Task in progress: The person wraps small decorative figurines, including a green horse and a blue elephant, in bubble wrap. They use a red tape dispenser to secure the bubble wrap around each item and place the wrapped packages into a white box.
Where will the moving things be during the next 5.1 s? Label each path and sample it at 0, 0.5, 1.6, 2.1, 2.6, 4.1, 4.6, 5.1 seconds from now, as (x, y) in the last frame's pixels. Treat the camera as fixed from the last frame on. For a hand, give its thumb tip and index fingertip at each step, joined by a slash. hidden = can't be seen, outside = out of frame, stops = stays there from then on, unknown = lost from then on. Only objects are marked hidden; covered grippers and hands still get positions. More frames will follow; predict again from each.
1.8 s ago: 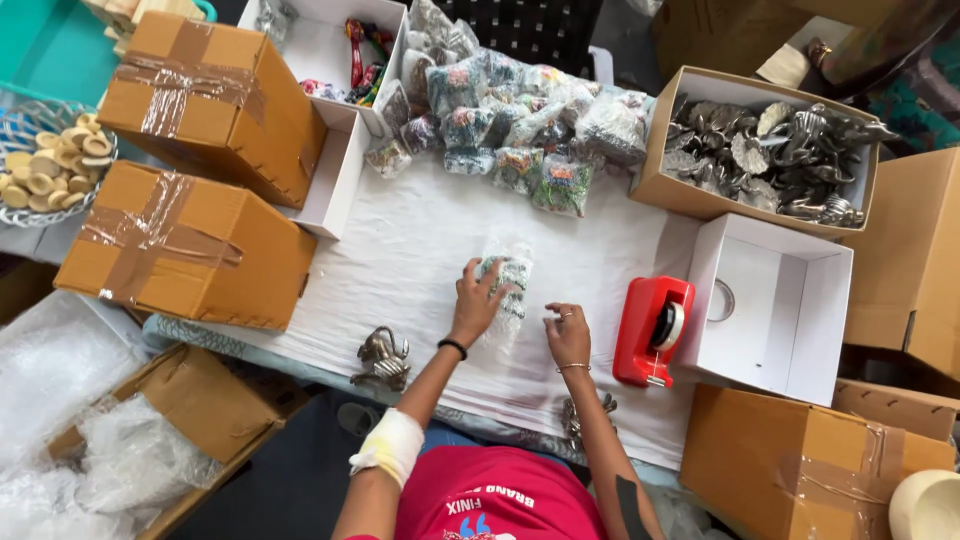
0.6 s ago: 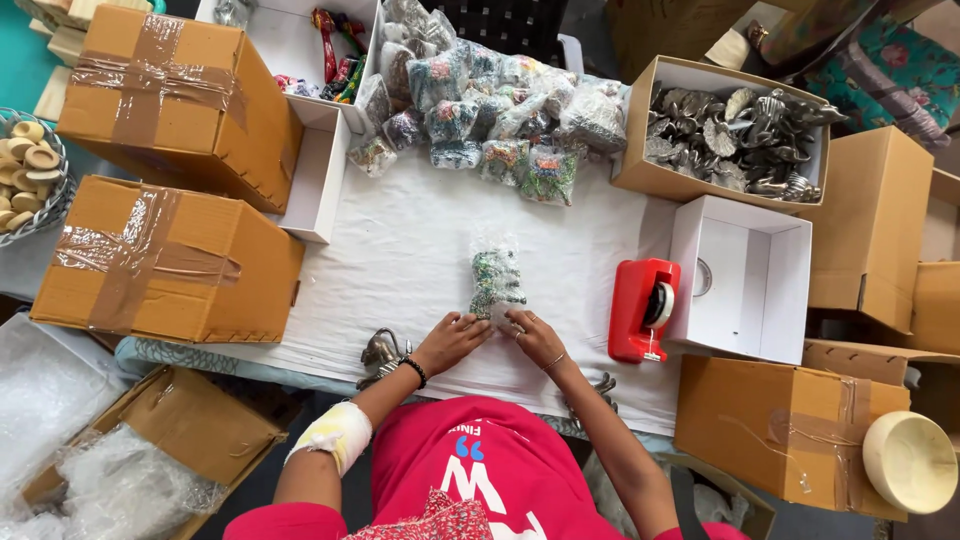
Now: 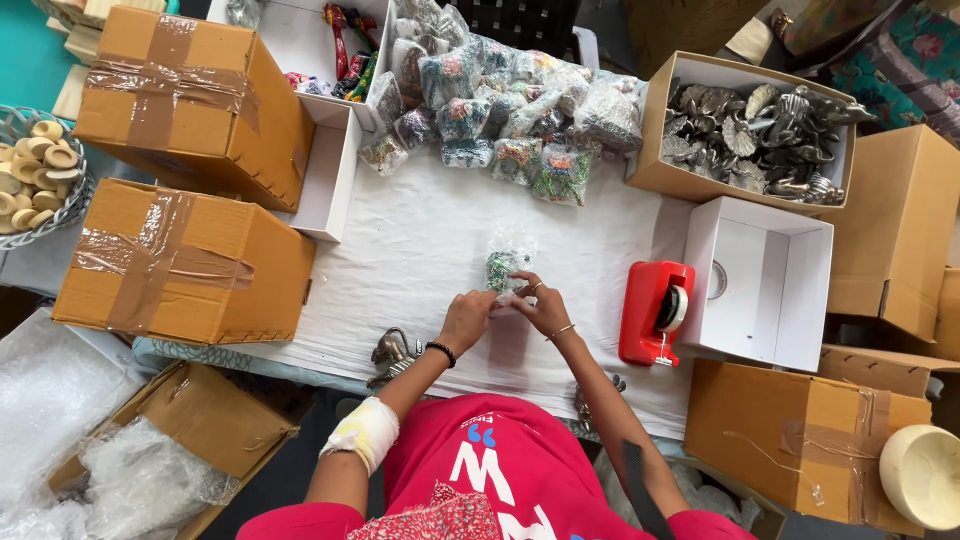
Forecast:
left hand: (494, 302)/(493, 300) (497, 306)/(503, 297) (505, 333)/(501, 310) (508, 305)/(503, 304) (508, 309)/(502, 308) (502, 299)/(509, 282) (516, 307)/(513, 287) (515, 305)/(512, 285)
right hand: (511, 298)/(516, 279) (516, 308)/(516, 291) (512, 304)/(521, 304) (511, 301)/(515, 298) (634, 323)/(646, 315) (510, 305)/(511, 297) (505, 310)/(525, 249) (509, 306)/(532, 248)

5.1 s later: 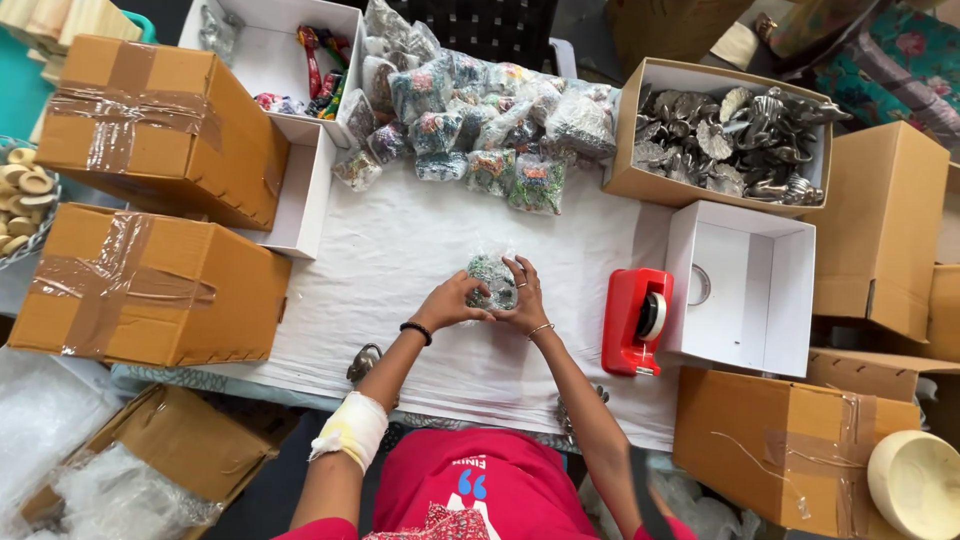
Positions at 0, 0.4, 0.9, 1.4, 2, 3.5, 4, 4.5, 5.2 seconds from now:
green horse figurine in bubble wrap: (490, 282) (489, 286) (488, 285) (482, 284) (480, 302) (478, 320) (480, 315) (478, 317) (489, 255)
left hand: (488, 316)/(485, 296) (474, 254)/(473, 257) (496, 265)/(496, 261) (474, 249)/(498, 247) (483, 280)/(498, 273) (477, 321)/(479, 299) (470, 316)/(468, 298) (483, 310)/(452, 279) (461, 274)/(467, 264)
right hand: (485, 318)/(505, 258) (513, 272)/(527, 261) (509, 268)/(510, 257) (509, 274)/(503, 265) (510, 290)/(491, 273) (570, 334)/(582, 327) (480, 296)/(505, 302) (541, 305)/(546, 310) (546, 311)/(564, 295)

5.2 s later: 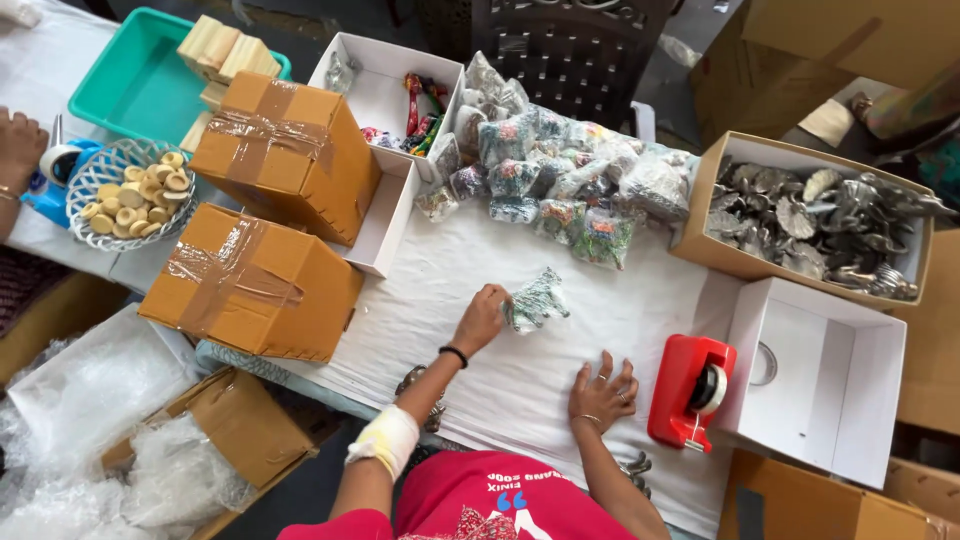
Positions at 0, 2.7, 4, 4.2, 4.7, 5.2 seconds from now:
green horse figurine in bubble wrap: (535, 301) (466, 222) stops
dark horse figurine with red saddle: hidden (442, 171) (552, 310) stops
green and yellow figurine: (425, 135) (438, 216) (460, 294) stops
bubble wrap sheet: hidden hidden hidden hidden outside (622, 475)
left hand: (504, 315)/(512, 306) (445, 187)/(452, 184) (482, 362)/(473, 345) (510, 378)/(506, 361) (625, 535)/(640, 502) (609, 462)/(614, 432)
right hand: (585, 366)/(605, 353) (589, 394)/(610, 380) outside outside outside (660, 447)/(661, 437)

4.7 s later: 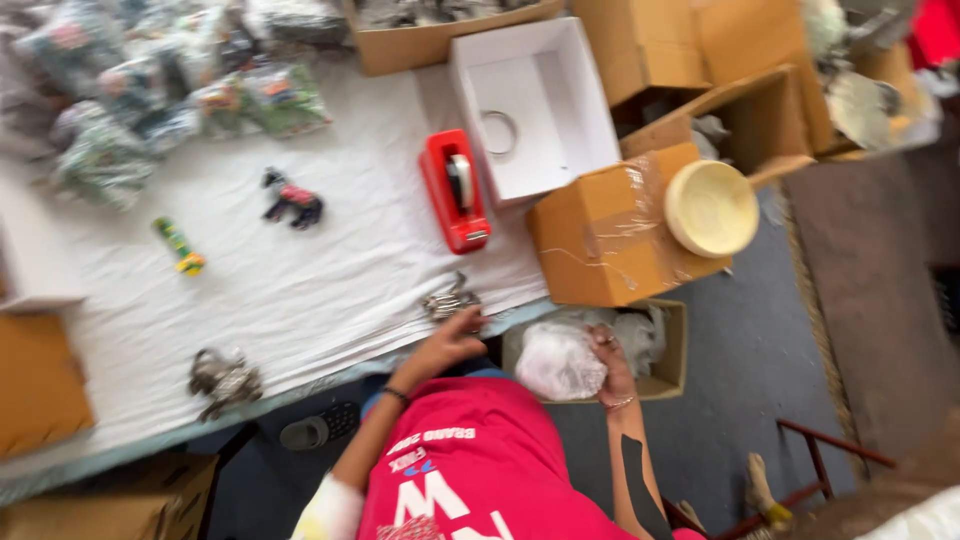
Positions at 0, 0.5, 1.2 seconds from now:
bubble wrap sheet: (558, 360) (431, 299) (266, 264)
left hand: (476, 344)/(479, 311) (410, 296)/(408, 270) (239, 244)/(217, 227)
right hand: (587, 343)/(593, 340) (446, 254)/(441, 245) (322, 282)/(320, 256)

